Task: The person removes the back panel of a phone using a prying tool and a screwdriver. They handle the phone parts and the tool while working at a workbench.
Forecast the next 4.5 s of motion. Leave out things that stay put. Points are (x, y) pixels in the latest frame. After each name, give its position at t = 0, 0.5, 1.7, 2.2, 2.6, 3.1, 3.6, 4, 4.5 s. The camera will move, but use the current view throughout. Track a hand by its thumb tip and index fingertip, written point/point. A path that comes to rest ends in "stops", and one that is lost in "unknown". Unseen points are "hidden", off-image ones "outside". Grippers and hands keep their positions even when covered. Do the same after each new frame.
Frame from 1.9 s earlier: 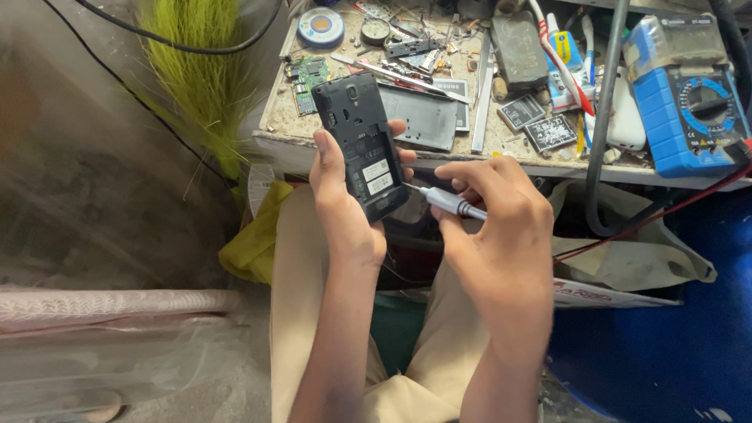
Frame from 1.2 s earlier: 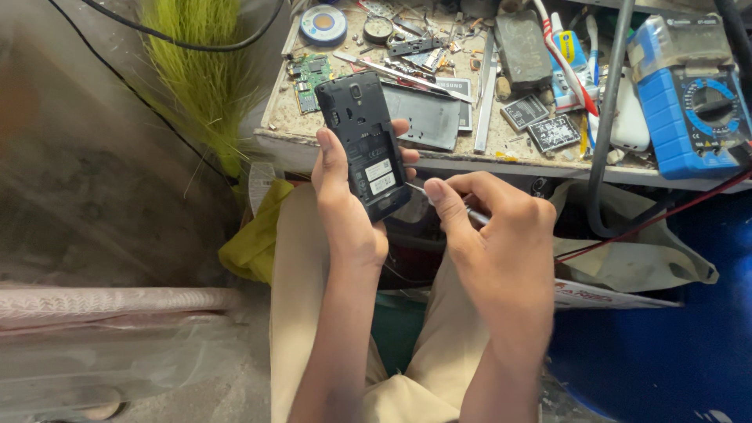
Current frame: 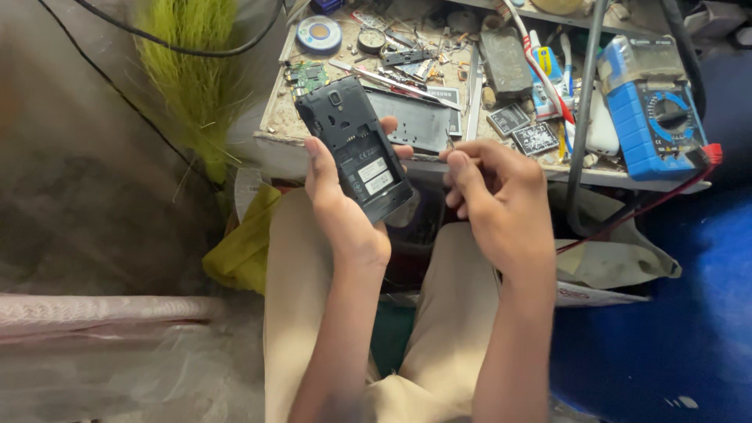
black smartphone: (355, 149) (335, 144) (330, 141) (326, 155) (330, 220) (352, 219) (354, 227) (381, 209) (428, 220)
silver precision screwdriver: (455, 162) hidden (494, 61) hidden hidden hidden hidden (494, 81) (494, 81)
long flat metal prying tool: (395, 83) (395, 83) (395, 83) (395, 83) (395, 83) (400, 92) (429, 70) (543, 1) (596, 111)
left hand: (305, 140)/(357, 113) (286, 135)/(334, 106) (280, 132)/(328, 103) (263, 133)/(332, 116) (275, 193)/(341, 182) (292, 190)/(368, 179) (300, 195)/(368, 193) (325, 179)/(404, 181) (383, 188)/(454, 184)
right hand: (454, 155)/(445, 156) (435, 112)/(426, 106) (466, 73)/(498, 27) (442, 88)/(449, 73) (434, 102)/(432, 81) (415, 101)/(417, 85) (444, 88)/(428, 67) (506, 31)/(502, 31) (554, 126)/(550, 123)

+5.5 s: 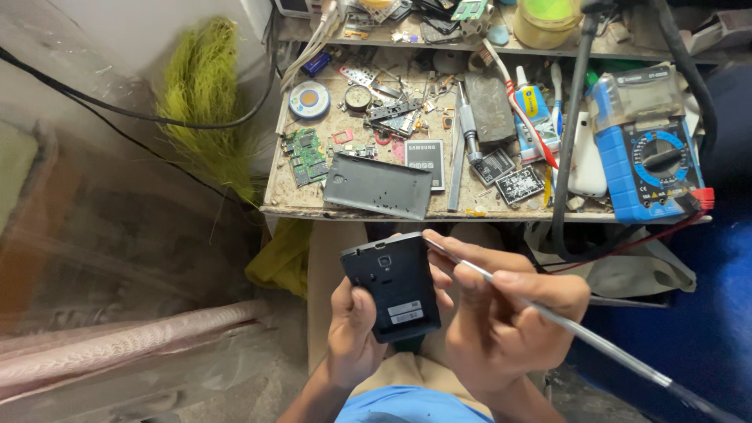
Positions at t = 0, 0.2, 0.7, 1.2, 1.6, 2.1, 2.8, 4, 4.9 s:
long flat metal prying tool: (552, 317) (533, 325) (543, 244) (502, 228) (556, 276) (575, 331) (533, 260) (582, 313) (496, 253)
left hand: (356, 291)/(395, 248) (358, 307)/(394, 252) (372, 306)/(409, 275) (348, 285)/(418, 258) (331, 264)/(412, 254) (339, 265)/(419, 267) (367, 264)/(409, 273) (368, 267)/(411, 239) (413, 274)/(420, 253)
right hand: (468, 265)/(514, 270) (456, 268)/(500, 277) (463, 230)/(489, 234) (473, 228)/(481, 233) (495, 264)/(507, 266) (481, 308)/(509, 300) (477, 280)/(498, 275) (481, 293)/(506, 292) (469, 266)/(480, 260)

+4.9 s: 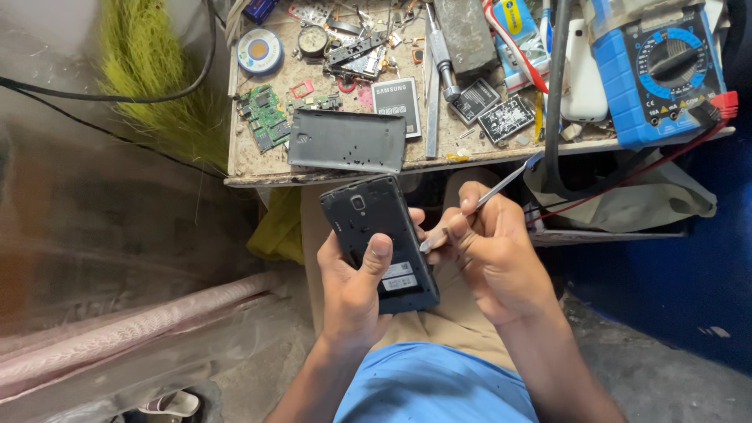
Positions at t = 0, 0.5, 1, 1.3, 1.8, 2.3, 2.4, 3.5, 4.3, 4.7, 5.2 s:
black smartphone: (380, 244) (375, 243) (380, 236) (380, 236) (372, 239) (375, 236) (379, 235) (383, 230) (377, 235) (381, 234) (387, 238)
long flat metal prying tool: (483, 200) (493, 201) (538, 224) (566, 247) (558, 311) (529, 213) (520, 208) (555, 236) (535, 342) (559, 223) (555, 219)
left hand: (383, 237)/(396, 211) (400, 253)/(381, 212) (397, 245)/(387, 207) (399, 246)/(393, 208) (402, 248)/(378, 215) (399, 245)/(382, 212) (402, 248)/(387, 213) (402, 245)/(326, 159) (402, 249)/(300, 180) (404, 246)/(304, 186) (409, 248)/(323, 179)
right hand: (452, 218)/(466, 210) (450, 221)/(467, 212) (476, 233)/(490, 231) (470, 247)/(493, 247) (455, 265)/(478, 268) (458, 224)/(485, 228) (458, 221)/(483, 222) (473, 237)/(493, 242) (456, 279)/(476, 285) (462, 233)/(491, 236) (460, 245)/(483, 241)

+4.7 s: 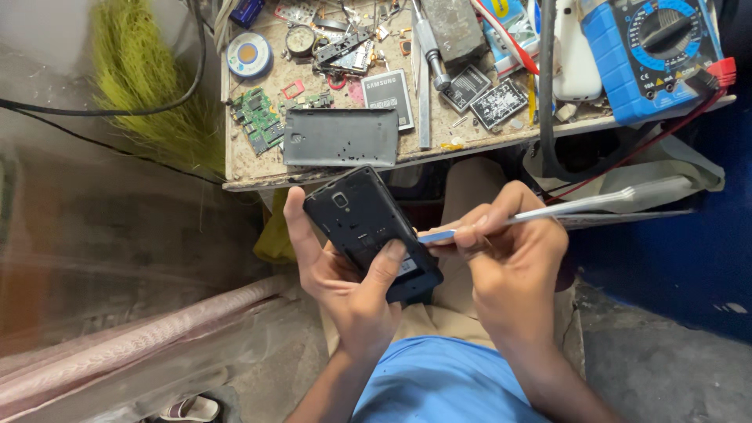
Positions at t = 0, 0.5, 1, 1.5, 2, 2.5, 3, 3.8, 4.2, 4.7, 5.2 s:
black smartphone: (371, 234) (378, 237) (380, 243) (386, 237) (395, 242) (406, 248) (407, 249) (368, 213) (354, 191) (347, 165) (338, 149)
long flat metal prying tool: (550, 210) (547, 205) (545, 210) (514, 201) (550, 203) (589, 250) (599, 271) (507, 134) (519, 153) (510, 132) (487, 99)
left hand: (395, 244)/(291, 190) (400, 246)/(310, 183) (404, 256)/(299, 201) (405, 251)/(322, 178) (412, 262)/(339, 180) (423, 259)/(353, 192) (433, 262)/(352, 200) (378, 212)/(325, 184) (367, 193)/(322, 178) (358, 164)/(312, 151) (354, 146)/(304, 135)
right hand: (453, 227)/(482, 228) (453, 239)/(475, 233) (456, 235)/(486, 236) (461, 224)/(475, 220) (464, 237)/(487, 235) (492, 256)/(514, 253) (486, 264)/(507, 264) (435, 201)/(429, 194) (426, 185)/(424, 186) (413, 152)/(414, 157) (407, 131)/(403, 135)

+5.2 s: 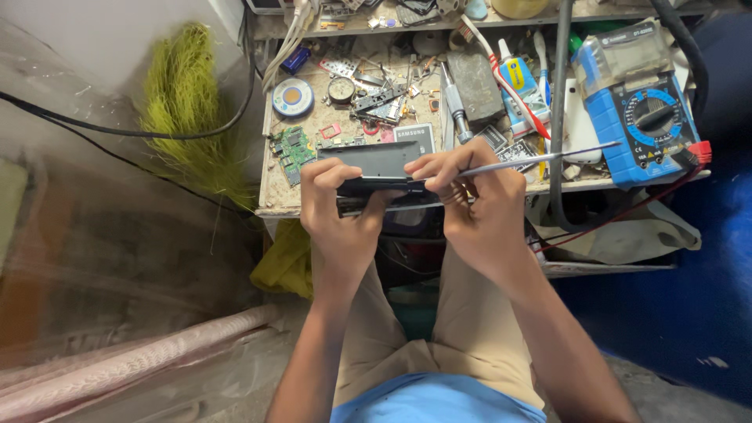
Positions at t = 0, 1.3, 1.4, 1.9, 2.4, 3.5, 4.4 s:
black smartphone: (380, 188) (392, 188) (392, 189) (398, 190) (404, 189) (411, 181) (399, 181)
long flat metal prying tool: (515, 162) (495, 120) (492, 112) (467, 87) (439, 82) (552, 150) (578, 123)
left hand: (389, 186)/(353, 173) (388, 192)/(399, 171) (387, 193)/(395, 177) (397, 185)/(397, 167) (413, 186)/(403, 168) (398, 182)/(400, 171) (391, 175)/(358, 182)
right hand: (442, 179)/(442, 182) (450, 165)/(444, 161) (448, 161)/(443, 157) (458, 158)/(434, 145) (446, 146)/(425, 132) (473, 164)/(493, 163) (480, 152)/(504, 148)

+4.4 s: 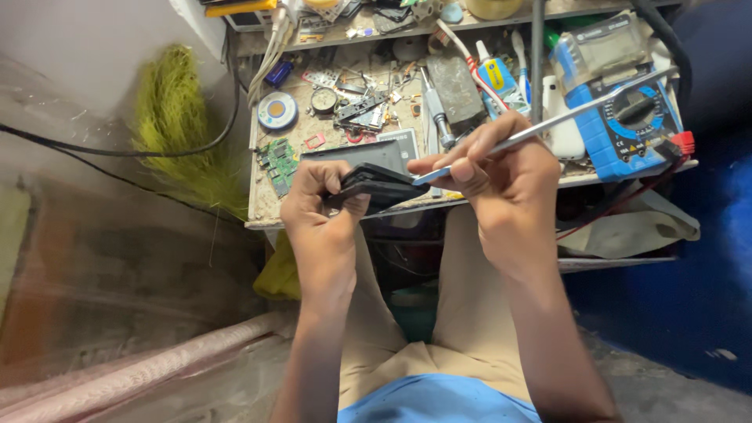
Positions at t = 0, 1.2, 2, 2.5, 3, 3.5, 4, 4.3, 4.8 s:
black smartphone: (378, 189) (378, 192) (366, 206) (375, 208) (381, 215) (398, 222) (394, 216) (377, 210) (404, 209)
long flat metal prying tool: (543, 126) (500, 93) (582, 187) (561, 242) (569, 210) (523, 160) (535, 211) (524, 230) (543, 262)
left hand: (371, 184)/(338, 191) (426, 206)/(352, 163) (425, 216)/(345, 187) (431, 217)/(355, 188) (438, 219)/(361, 191) (439, 236)/(384, 191) (415, 219)/(380, 185) (394, 209)/(358, 183) (416, 213)/(381, 208)
right hand: (451, 158)/(475, 153) (438, 148)/(454, 137) (473, 200)/(502, 202) (444, 216)/(475, 223) (448, 208)/(476, 214) (446, 194)/(471, 185) (456, 209)/(479, 211) (443, 216)/(468, 218) (450, 203)/(476, 216)

